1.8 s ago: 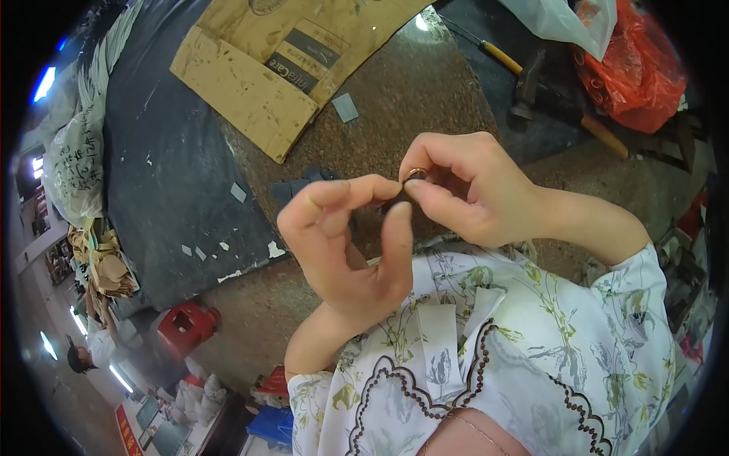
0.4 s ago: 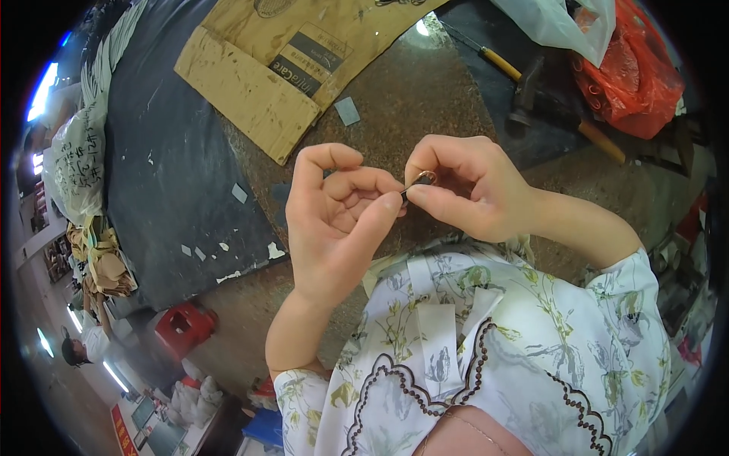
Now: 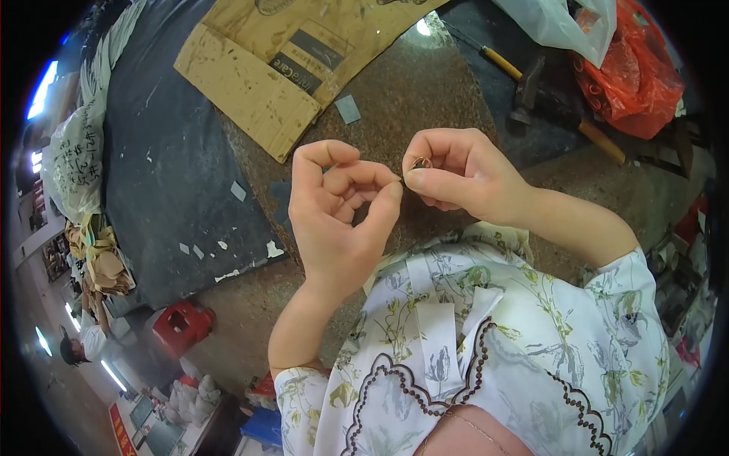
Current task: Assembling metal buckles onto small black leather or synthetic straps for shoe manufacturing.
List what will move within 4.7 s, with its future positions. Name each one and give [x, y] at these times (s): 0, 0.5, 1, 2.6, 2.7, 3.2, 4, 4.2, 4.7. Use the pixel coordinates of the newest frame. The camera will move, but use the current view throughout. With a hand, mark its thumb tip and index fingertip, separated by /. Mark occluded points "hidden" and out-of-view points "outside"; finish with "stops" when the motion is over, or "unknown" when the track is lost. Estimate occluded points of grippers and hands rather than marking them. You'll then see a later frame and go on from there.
metal buckle with small black strap: [415, 170] [419, 166] [422, 152] [409, 152] [410, 150] [422, 161] [428, 174] stops
left hand: [395, 188]/[353, 155] [404, 189]/[380, 179] [410, 166]/[405, 157] [404, 161]/[390, 139] [402, 160]/[384, 137] [407, 168]/[376, 138] [413, 194]/[402, 182] [410, 204]/[412, 192] [412, 188]/[374, 160]
right hand: [412, 182]/[415, 188] [420, 172]/[423, 180] [442, 151]/[437, 132] [432, 159]/[430, 138] [429, 164]/[427, 140] [430, 173]/[432, 170] [431, 180]/[431, 189] [433, 178]/[433, 190] [427, 165]/[427, 176]

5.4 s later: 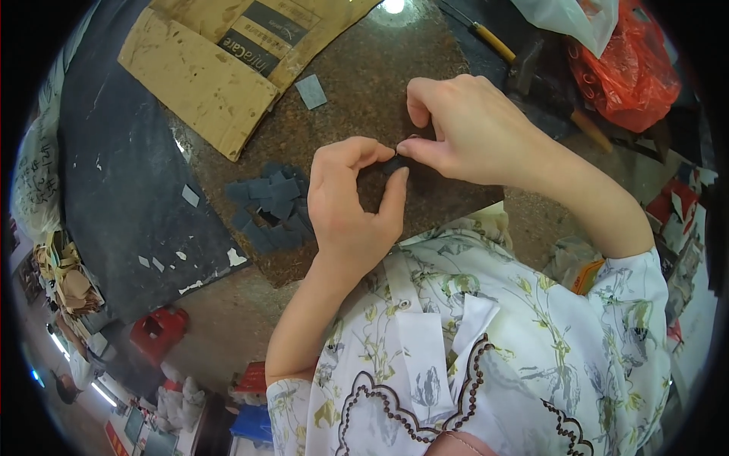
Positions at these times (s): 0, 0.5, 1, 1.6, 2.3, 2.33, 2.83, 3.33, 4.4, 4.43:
metal buckle with small black strap: [399, 157] [401, 152] [400, 153] [414, 146] [411, 143] [411, 144] [405, 146] [405, 143] hidden hidden
hammer with wooden handle: [544, 96] [544, 96] [544, 96] [544, 96] [489, 149] [488, 149] [464, 129] [461, 106] [446, 137] [445, 136]
left hand: [395, 168]/[377, 146] [395, 164]/[380, 146] [394, 160]/[388, 138] [400, 176]/[420, 157] [391, 157]/[390, 147] [392, 157]/[390, 146] [392, 158]/[391, 149] stops
right hand: [419, 144]/[438, 123] [423, 140]/[437, 127] [428, 140]/[439, 128] [551, 74]/[549, 52] [487, 153]/[481, 120] [480, 157]/[473, 125] [469, 155]/[463, 144] [462, 133]/[462, 108] [454, 148]/[446, 129] [455, 148]/[446, 129]

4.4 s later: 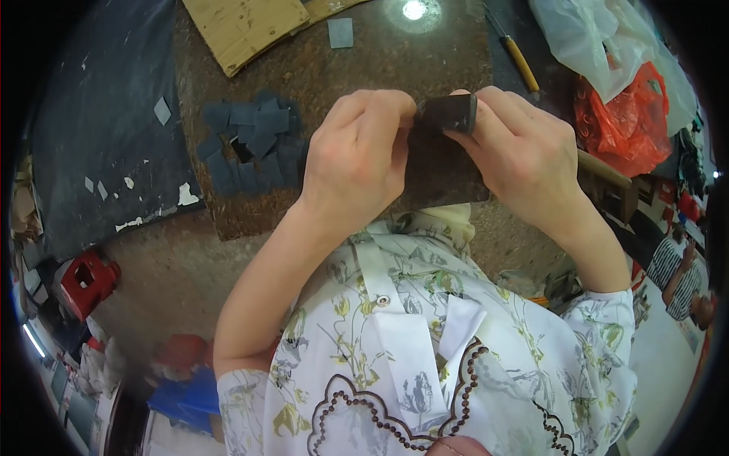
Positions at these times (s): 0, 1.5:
left hand: [392, 131]/[404, 115] [396, 128]/[387, 100]

